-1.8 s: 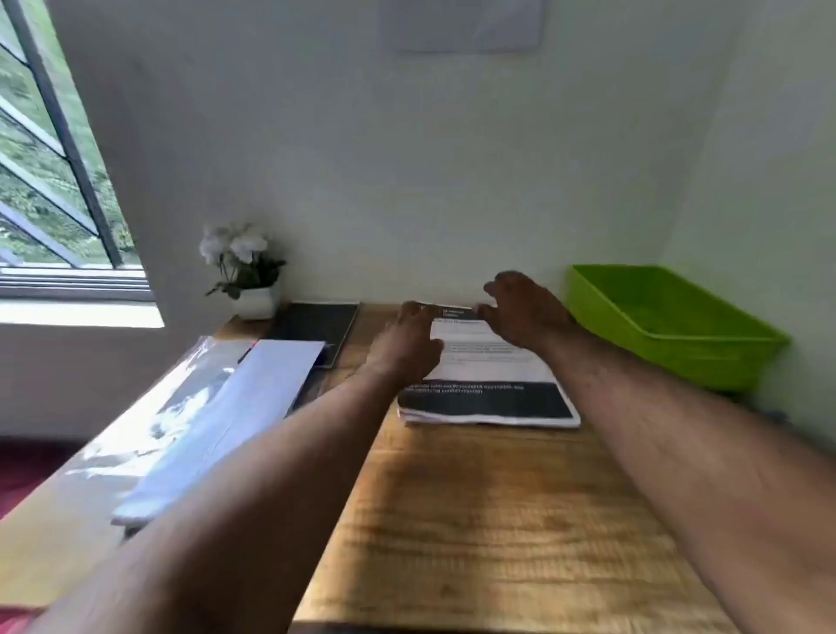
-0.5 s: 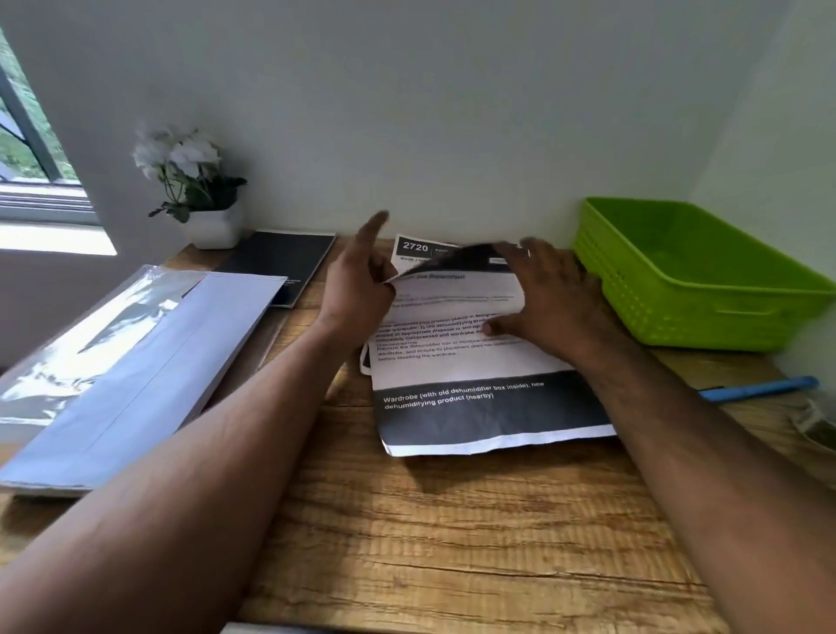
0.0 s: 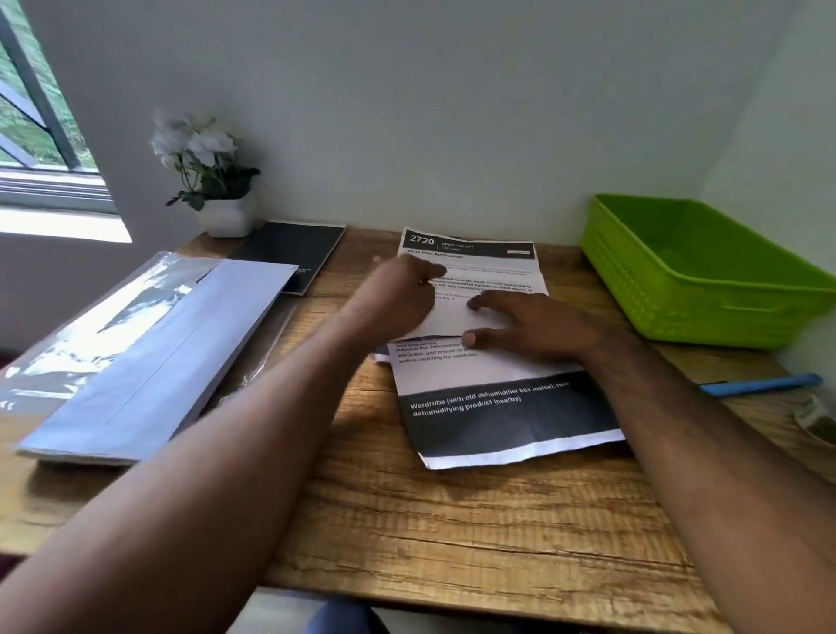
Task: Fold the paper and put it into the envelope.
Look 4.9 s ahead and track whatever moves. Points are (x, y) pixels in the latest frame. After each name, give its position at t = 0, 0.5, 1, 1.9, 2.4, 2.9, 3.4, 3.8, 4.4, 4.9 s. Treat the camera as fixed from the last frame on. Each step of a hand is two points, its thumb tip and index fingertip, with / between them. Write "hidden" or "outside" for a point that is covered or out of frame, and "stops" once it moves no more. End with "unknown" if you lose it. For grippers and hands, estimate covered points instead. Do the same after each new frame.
printed paper sheet: (490, 379) (493, 381) (493, 378) (466, 285) (463, 310) (459, 312) (463, 311) (455, 292) (453, 312) (462, 313)
left hand: (418, 286)/(443, 266) (461, 313)/(454, 284) (420, 321)/(391, 289) (425, 253)/(445, 244) (438, 301)/(441, 299) (451, 307)/(446, 280) (411, 303)/(390, 281) (413, 283)/(420, 237) (414, 297)/(431, 306) (463, 310)/(457, 283)
right hand: (464, 333)/(466, 302) (492, 307)/(479, 288) (510, 303)/(517, 285) (494, 261)/(491, 253) (470, 312)/(474, 310) (461, 307)/(457, 286) (513, 306)/(514, 287) (481, 318)/(490, 252) (474, 330)/(476, 312) (468, 311)/(461, 287)

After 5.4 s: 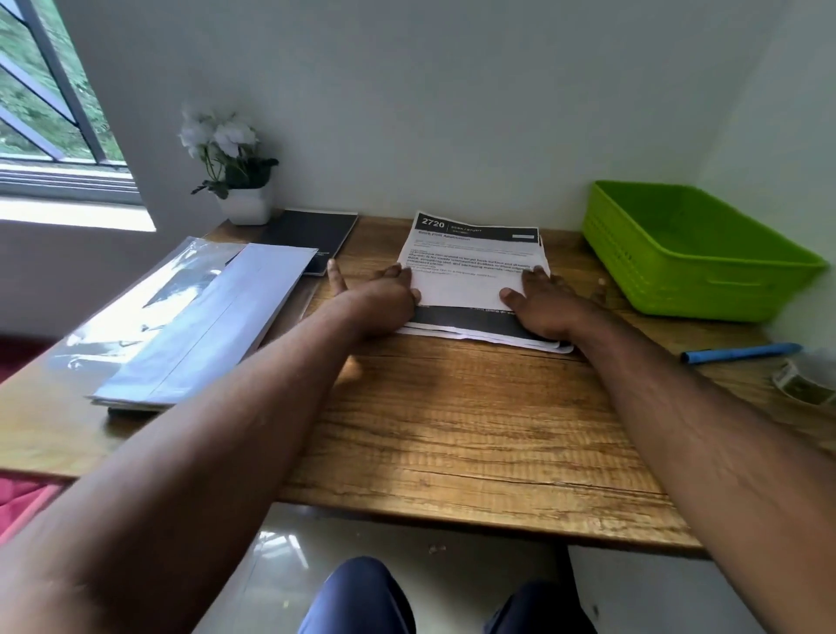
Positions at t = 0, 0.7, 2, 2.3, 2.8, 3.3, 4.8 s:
printed paper sheet: (461, 290) (434, 285) (444, 283) (444, 283) (444, 283) (444, 283) (479, 250)
white envelope: (225, 316) (182, 332) (383, 197) (396, 209) (425, 219) (399, 189) (303, 198)
left hand: (413, 283)/(405, 264) (337, 270)/(286, 245) (395, 156)/(400, 205) (402, 158)/(391, 197) (405, 168)/(372, 199) (409, 161)/(443, 183) (291, 167)/(332, 177)
right hand: (501, 288)/(523, 269) (434, 286)/(453, 235) (459, 271)/(436, 226) (479, 270)/(447, 230) (493, 253)/(482, 215) (467, 247)/(466, 222) (522, 253)/(507, 245)

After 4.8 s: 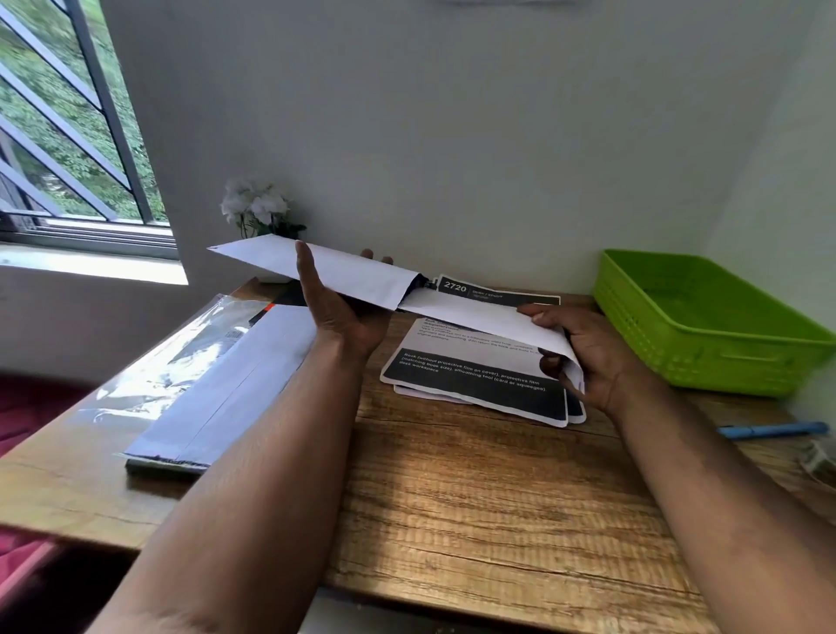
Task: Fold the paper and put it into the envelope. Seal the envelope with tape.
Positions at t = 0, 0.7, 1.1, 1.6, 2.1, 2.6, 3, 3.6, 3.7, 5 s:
printed paper sheet: (490, 320) (456, 330) hidden hidden hidden hidden hidden hidden hidden hidden
white envelope: (327, 269) (400, 290) (465, 310) (471, 334) (469, 333) (469, 341) (470, 318) (508, 326) (508, 317) (468, 355)
left hand: (317, 240)/(354, 247) (374, 249)/(441, 271) (434, 255)/(446, 298) (462, 387)/(464, 377) (455, 387)/(465, 381) (447, 385)/(455, 382) (498, 391)/(499, 386) (503, 340)/(503, 340) (494, 334)/(498, 333) (393, 330)/(392, 312)
right hand: (532, 322)/(517, 314) (473, 340)/(490, 269) (496, 357)/(470, 320) (469, 396)/(464, 362) (466, 389)/(463, 380) (504, 394)/(497, 384) (506, 396)/(496, 385) (510, 339)/(515, 340) (521, 332)/(525, 331) (529, 358)/(524, 337)

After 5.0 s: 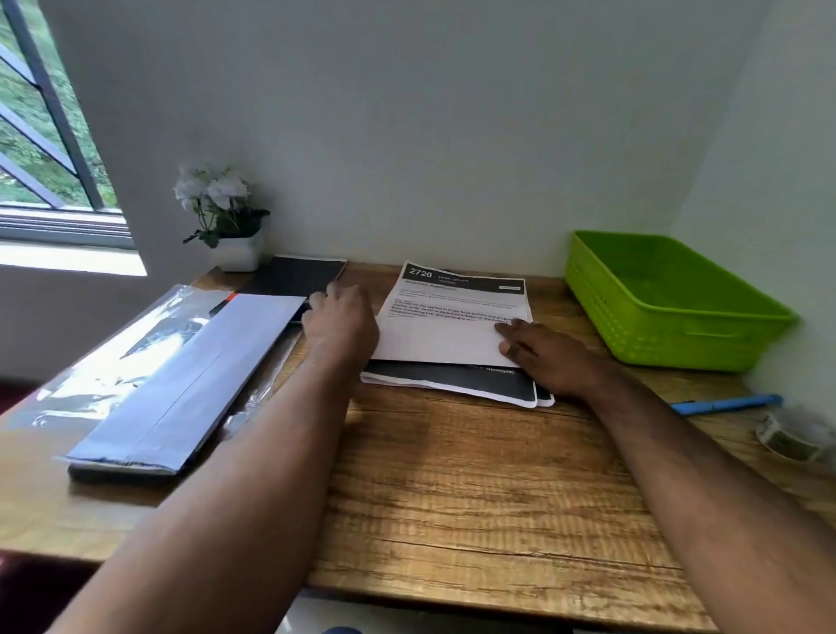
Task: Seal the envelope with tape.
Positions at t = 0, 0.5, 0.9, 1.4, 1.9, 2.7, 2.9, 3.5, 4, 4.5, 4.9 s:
white envelope: (438, 340) (452, 339) (414, 335) (464, 337) (446, 341) stops
small patterned tape roll: (792, 435) (792, 435) (792, 435) (792, 435) (792, 435) (792, 435) (792, 435) (742, 411) (697, 389) (462, 267) (462, 283)
left hand: (362, 317)/(361, 299) (449, 336)/(440, 304) (503, 339)/(500, 309) (470, 332)/(450, 306) (423, 326)/(390, 302) (422, 330)/(375, 302) (418, 327)/(393, 302) (586, 419)/(598, 374) (583, 391)/(575, 354) (460, 287)/(462, 281) (461, 311)/(463, 285)
right hand: (500, 341)/(496, 321) (476, 342)/(474, 317) (509, 341)/(493, 316) (507, 340)/(494, 317) (507, 339)/(494, 316) (474, 346)/(500, 316) (469, 344)/(497, 313) (750, 425)/(712, 384) (687, 411)/(672, 346) (453, 304)/(460, 234) (475, 298)/(475, 269)

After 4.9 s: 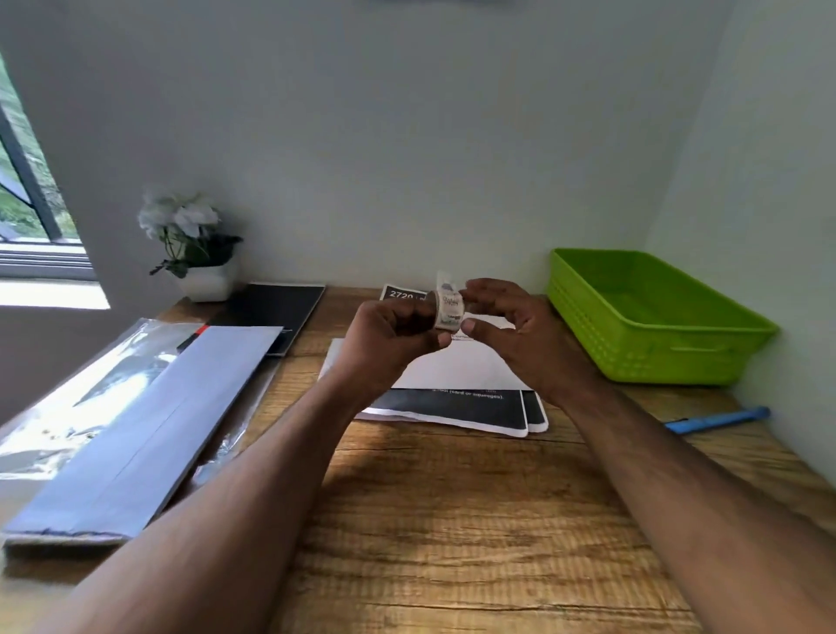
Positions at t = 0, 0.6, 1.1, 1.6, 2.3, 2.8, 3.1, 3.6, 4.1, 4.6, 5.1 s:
small patterned tape roll: (448, 309) (459, 332) (471, 339) (464, 339) (437, 325) (437, 325) (437, 323) (348, 324) (329, 331) stops
small piece of tape: hidden hidden hidden hidden hidden hidden (458, 309) (459, 326) (517, 329) (519, 343) (521, 346)
left hand: (447, 338)/(449, 310) (453, 362)/(467, 334) (466, 361)/(477, 336) (466, 375)/(472, 304) (439, 352)/(446, 302) (442, 356)/(447, 302) (442, 355)/(445, 298) (333, 329)/(340, 277) (438, 333)/(450, 310) (493, 361)/(502, 343) (489, 359)/(522, 335)
right hand: (461, 323)/(459, 293) (472, 308)/(465, 299) (475, 326)/(468, 321) (468, 317)/(479, 311) (437, 336)/(443, 301) (451, 317)/(452, 303) (453, 315)/(453, 309) (466, 314)/(469, 311) (524, 316)/(522, 316) (522, 332)/(526, 335) (522, 333)/(522, 336)

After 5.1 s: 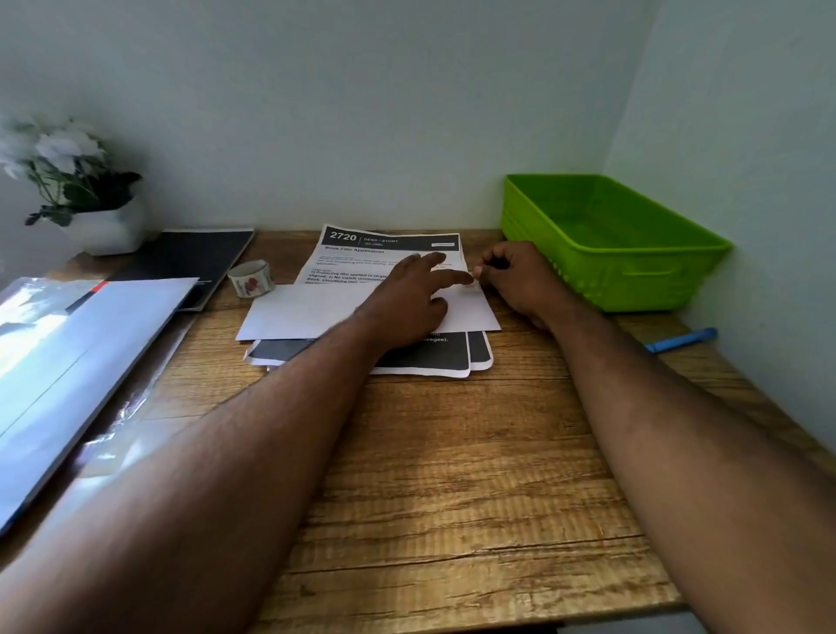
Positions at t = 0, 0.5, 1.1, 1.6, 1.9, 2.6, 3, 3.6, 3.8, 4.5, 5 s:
white envelope: (346, 310) (346, 310) (346, 310) (346, 310) (346, 310) (346, 310) (346, 310) (346, 310) (346, 310) (349, 277) (439, 190)
small piece of tape: (470, 282) (471, 285) (472, 286) (473, 287) (473, 288) (475, 286) (476, 292) (474, 290) (474, 291) (479, 233) (525, 155)
left hand: (436, 299)/(471, 270) (436, 298)/(475, 283) (438, 297)/(476, 285) (441, 298)/(480, 291) (442, 294)/(478, 293) (436, 293)/(468, 273) (454, 298)/(469, 284) (458, 298)/(471, 290) (458, 298)/(467, 284) (433, 234)/(424, 199) (444, 172)/(445, 168)
right hand: (472, 269)/(471, 272) (472, 273)/(472, 274) (475, 277)/(477, 279) (474, 283)/(476, 280) (482, 280)/(484, 281) (472, 289)/(474, 263) (473, 283)/(475, 243) (481, 278)/(484, 252) (469, 293)/(470, 258) (470, 240)/(474, 222) (519, 158)/(523, 146)

